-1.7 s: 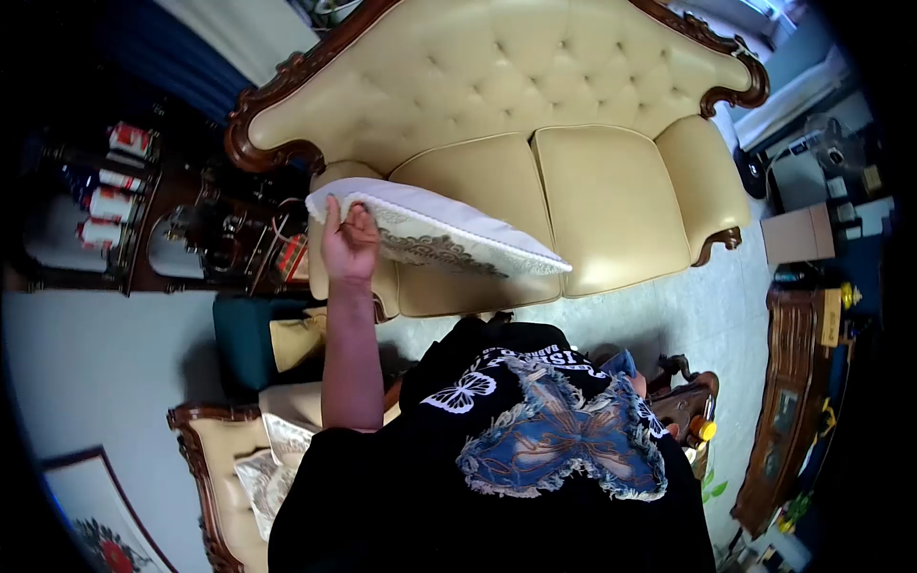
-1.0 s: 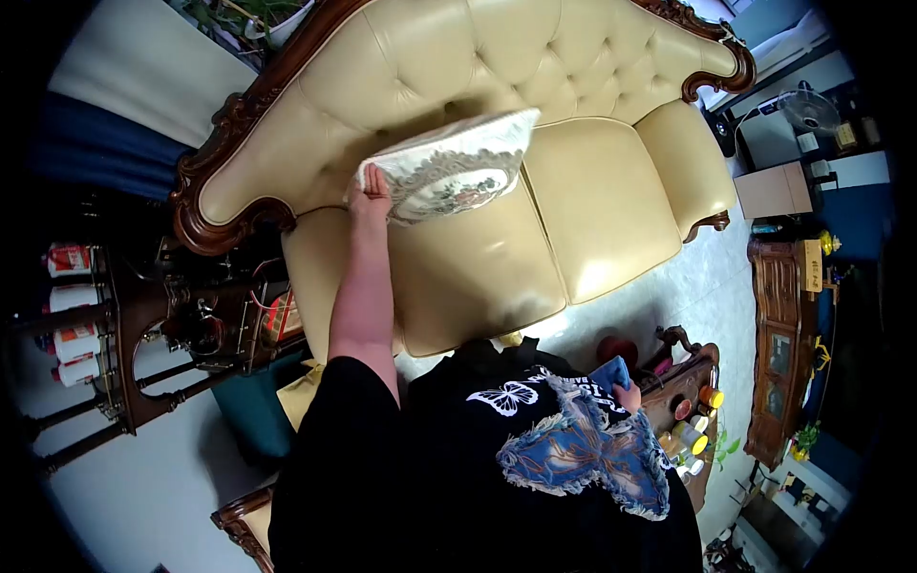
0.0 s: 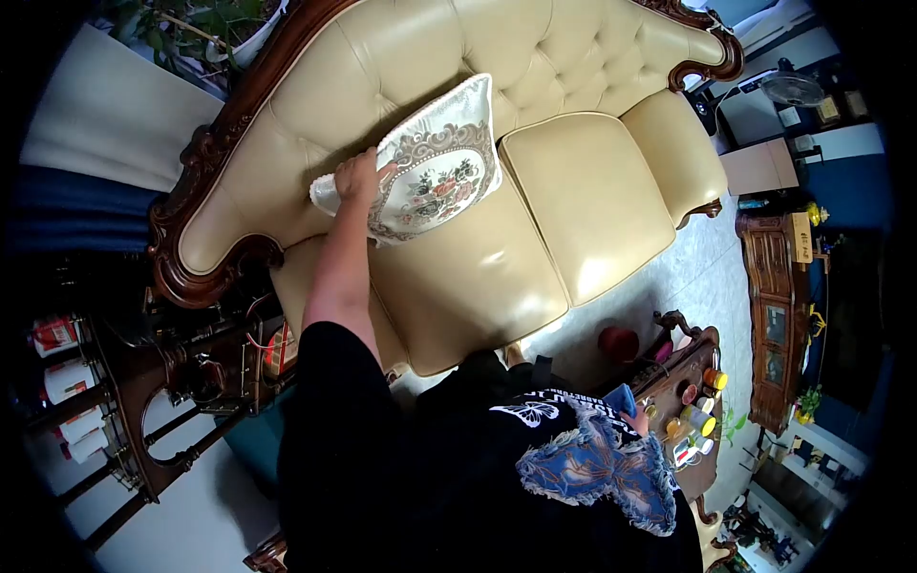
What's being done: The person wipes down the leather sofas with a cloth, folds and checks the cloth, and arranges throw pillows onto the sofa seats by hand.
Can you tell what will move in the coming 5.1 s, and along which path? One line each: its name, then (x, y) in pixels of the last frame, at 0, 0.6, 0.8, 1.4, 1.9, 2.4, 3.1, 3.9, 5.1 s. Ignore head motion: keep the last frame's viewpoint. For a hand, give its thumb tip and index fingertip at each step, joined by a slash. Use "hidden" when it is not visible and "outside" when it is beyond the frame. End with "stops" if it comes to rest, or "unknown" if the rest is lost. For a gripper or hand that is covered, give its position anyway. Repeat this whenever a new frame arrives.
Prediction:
cream floral throw pillow: (420, 169) (391, 168) (389, 171) (385, 174) (380, 174) (389, 182) stops
cream floral throw pillow: (384, 535) (384, 535) (384, 535) (384, 535) (384, 535) (384, 535) (384, 535) (384, 535) (410, 528)
blue cloth: (619, 400) (625, 397) (623, 395) (625, 405) (624, 394) (627, 369) (588, 348) (528, 384) hidden
left hand: (394, 167)/(369, 156) (342, 174)/(319, 142) (359, 176)/(338, 141) (337, 172)/(329, 156) (352, 216)/(344, 184) (380, 340)/(362, 333) (427, 465)/(420, 460) (425, 517)/(418, 513) (368, 522)/(363, 521)
right hand: (618, 414)/(625, 404) (625, 409)/(632, 400) (625, 407)/(630, 397) (624, 416)/(631, 410) (624, 408)/(629, 399) (629, 381)/(632, 371) (595, 346)/(589, 330) (544, 389)/(536, 376) (593, 372)/(594, 361)

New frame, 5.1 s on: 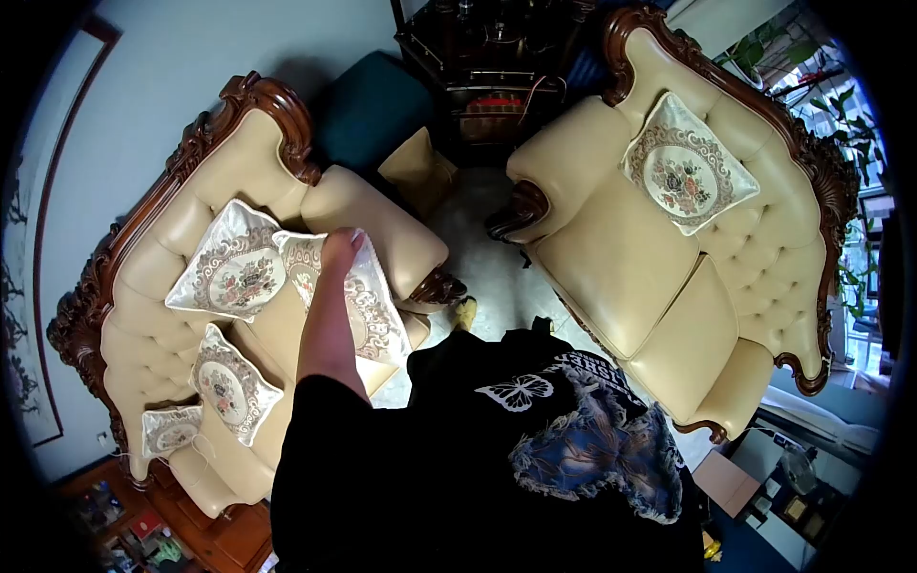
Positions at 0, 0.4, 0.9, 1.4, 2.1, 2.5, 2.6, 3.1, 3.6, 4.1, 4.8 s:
cream floral throw pillow: (351, 297) (342, 322) (572, 271) (718, 345) (704, 334) (695, 314) (686, 310) (688, 313) (746, 319) (774, 315) (758, 288)
blue cloth: hidden (614, 363) (635, 338) (699, 399) (715, 384) (705, 343) (695, 343) (710, 353) (706, 439) (684, 447) (703, 426)
left hand: (362, 235)/(353, 231) (295, 274)/(292, 274) (592, 220)/(566, 253) (753, 287)/(740, 301) (736, 253)/(729, 269) (707, 306)/(725, 291) (678, 321)/(706, 312) (681, 298)/(688, 293) (760, 294)/(763, 294) (788, 292)/(791, 291) (631, 337)/(622, 332)
right hand: (611, 393)/(616, 389) (615, 375)/(619, 370) (645, 344)/(648, 334) (706, 416)/(719, 398) (721, 391)/(734, 378) (710, 358)/(718, 343) (701, 358)/(708, 343) (713, 366)/(721, 353) (709, 443)/(708, 445) (688, 454)/(684, 457) (707, 429)/(707, 429)

